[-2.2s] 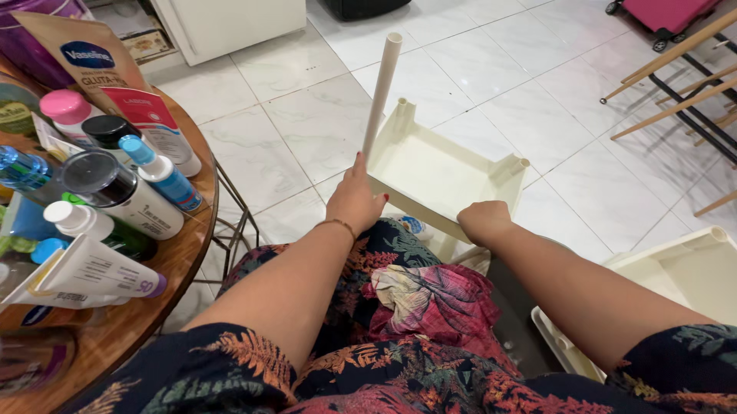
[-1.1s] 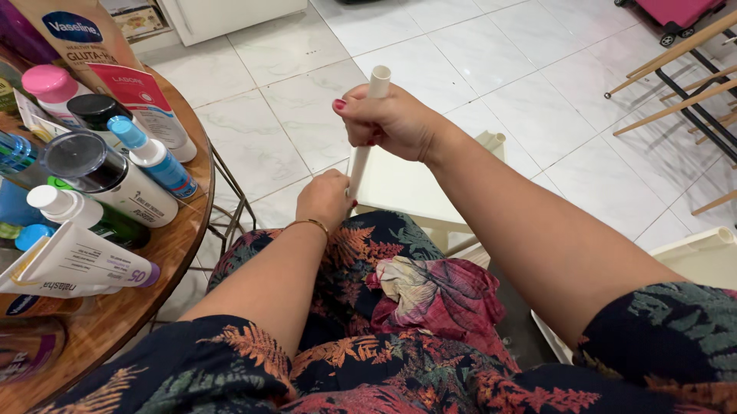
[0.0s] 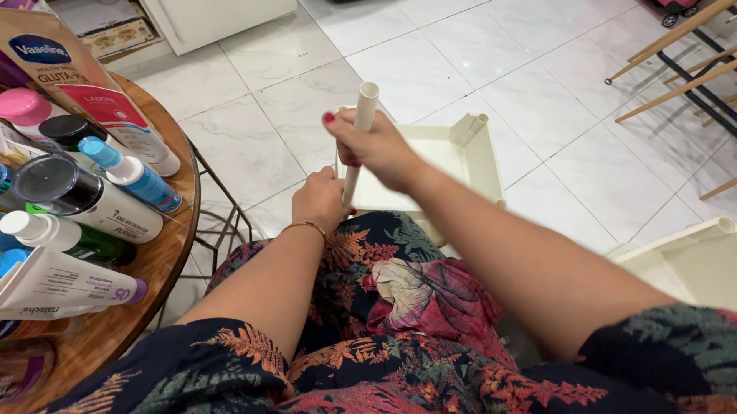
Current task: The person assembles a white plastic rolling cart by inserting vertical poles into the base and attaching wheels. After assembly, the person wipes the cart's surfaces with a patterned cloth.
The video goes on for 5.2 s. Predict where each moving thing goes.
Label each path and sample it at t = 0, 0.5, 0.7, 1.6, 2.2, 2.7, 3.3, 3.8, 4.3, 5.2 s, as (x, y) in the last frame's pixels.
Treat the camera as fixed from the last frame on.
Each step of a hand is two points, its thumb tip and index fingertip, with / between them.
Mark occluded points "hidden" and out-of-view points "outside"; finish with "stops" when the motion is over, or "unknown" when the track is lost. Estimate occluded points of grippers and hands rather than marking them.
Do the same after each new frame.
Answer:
white plastic pole: (358, 147) (369, 151) (363, 146) (365, 147) (361, 146) (364, 147) (369, 142) (583, 81) outside hidden
left hand: (354, 211)/(347, 197) (356, 211)/(350, 199) (354, 214)/(345, 197) (354, 209)/(345, 196) (351, 208)/(344, 191) (351, 206)/(347, 184) (353, 202)/(351, 196) (353, 215)/(350, 194) (354, 214)/(345, 184) (352, 188)/(345, 211)
right hand: (328, 114)/(345, 141) (345, 94)/(354, 118) (329, 105)/(356, 124) (337, 95)/(357, 120) (334, 120)/(360, 132) (334, 170)/(347, 185) (334, 129)/(358, 149) (573, 16)/(591, 62) (732, 283)/outside (461, 206)/(464, 210)

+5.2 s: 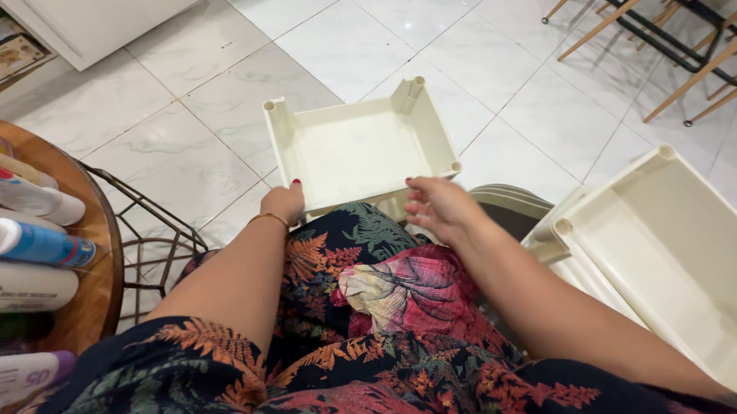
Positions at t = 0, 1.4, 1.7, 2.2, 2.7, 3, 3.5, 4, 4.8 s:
white plastic rolling cart: (360, 155) (370, 126) (367, 123) (362, 127) (350, 124) (346, 111) (341, 89) (387, 66) (310, 82)
white pump lotion bottle: hidden hidden hidden (313, 162) (313, 162) (313, 162) (313, 162) (350, 144) (211, 302)
left hand: (297, 182)/(295, 207) (327, 194)/(323, 189) (326, 192)/(324, 189) (326, 161)/(322, 158) (328, 145)/(322, 148) (330, 137)/(324, 137) (298, 90)/(296, 84) (269, 41)/(259, 25) (131, 82)/(113, 52)
right hand: (408, 182)/(413, 185) (325, 173)/(311, 165) (327, 173)/(313, 166) (323, 145)/(303, 108) (350, 117)/(342, 109) (353, 97)/(347, 96) (367, 56)/(363, 31) (356, 174)/(325, 160) (255, 206)/(205, 138)

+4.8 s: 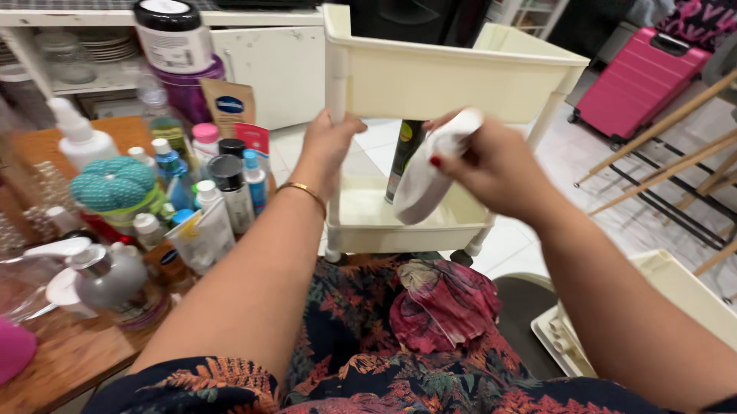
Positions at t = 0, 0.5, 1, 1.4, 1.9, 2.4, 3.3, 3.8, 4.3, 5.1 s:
white plastic rolling cart: (435, 144) (402, 137) (409, 130) (387, 109) (405, 115) (389, 116) (389, 134) (387, 143) (384, 141) (387, 126)
white pump lotion bottle: (431, 173) (262, 162) outside (10, 255) (4, 273) outside stops
tall dark bottle with green label: (405, 155) (405, 155) (405, 155) (405, 155) (405, 155) (405, 155) (366, 181) (470, 69) (305, 69) (107, 68)
left hand: (361, 126)/(356, 114) (367, 156)/(362, 146) (368, 163)/(356, 155) (363, 164)/(352, 154) (373, 168)/(360, 158) (340, 123)/(344, 134) (342, 111)/(331, 120) (352, 112)/(348, 129) (354, 119)/(351, 132) (339, 151)/(341, 147)

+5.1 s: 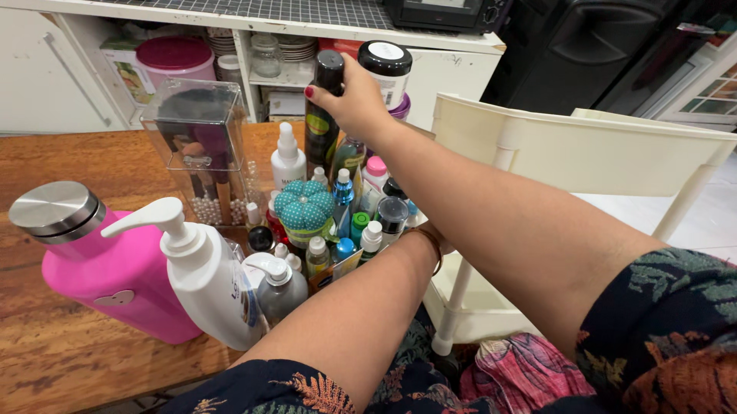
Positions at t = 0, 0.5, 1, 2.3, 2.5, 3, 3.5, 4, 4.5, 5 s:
white plastic rolling cart: (553, 213) (546, 211) (556, 235) (625, 292) (625, 261) (641, 217) (665, 234) (657, 262) (651, 276) (642, 274)
left hand: (488, 222)/(489, 217) (487, 219)/(491, 214) (522, 219)/(516, 211) unknown
right hand: (309, 92)/(325, 67) (302, 71)/(330, 44) (472, 27)/(493, 50) (691, 262)/(643, 305) (653, 252)/(614, 292) (623, 222)/(592, 255) (573, 271)/(593, 291) (549, 283)/(550, 299) (556, 309)/(566, 324) (554, 299)/(556, 312)

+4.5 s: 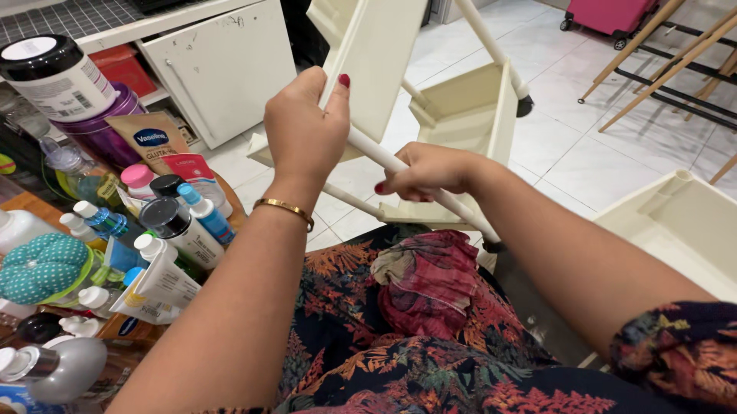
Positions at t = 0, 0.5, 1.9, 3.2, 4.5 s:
white plastic rolling cart: (415, 115) (411, 117) (407, 123) (402, 119) (394, 144)
left hand: (345, 78)/(319, 109) (339, 97)/(317, 128) (333, 82)/(309, 114) (320, 72)/(296, 103) (344, 126)/(320, 143)
right hand: (382, 187)/(399, 193) (381, 180)/(391, 189) (373, 177)/(385, 185) (354, 172)/(370, 182) (402, 132)/(417, 136)

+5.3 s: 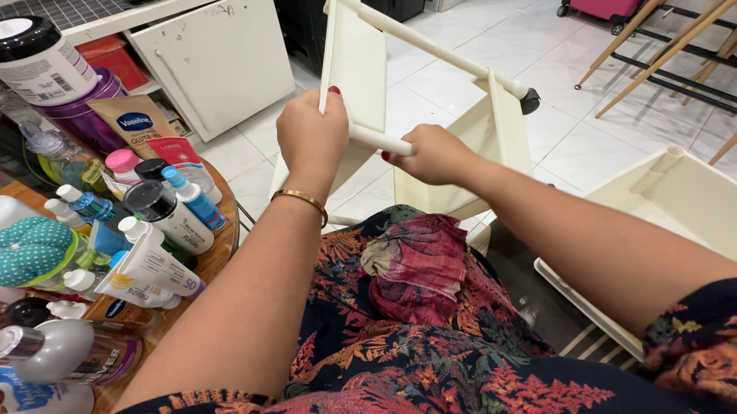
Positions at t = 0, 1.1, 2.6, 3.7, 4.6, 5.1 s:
white plastic rolling cart: (409, 121) (413, 126) (414, 122) (418, 132) (382, 136) (400, 124)
left hand: (333, 92)/(338, 112) (334, 90)/(335, 108) (338, 102)/(338, 125) (334, 130)/(338, 129) (300, 78)/(291, 104) (308, 69)/(313, 96)
right hand: (386, 160)/(400, 164) (391, 148)/(401, 152) (386, 180)/(397, 178) (404, 215)/(413, 214) (391, 102)/(407, 78) (384, 138)/(404, 138)

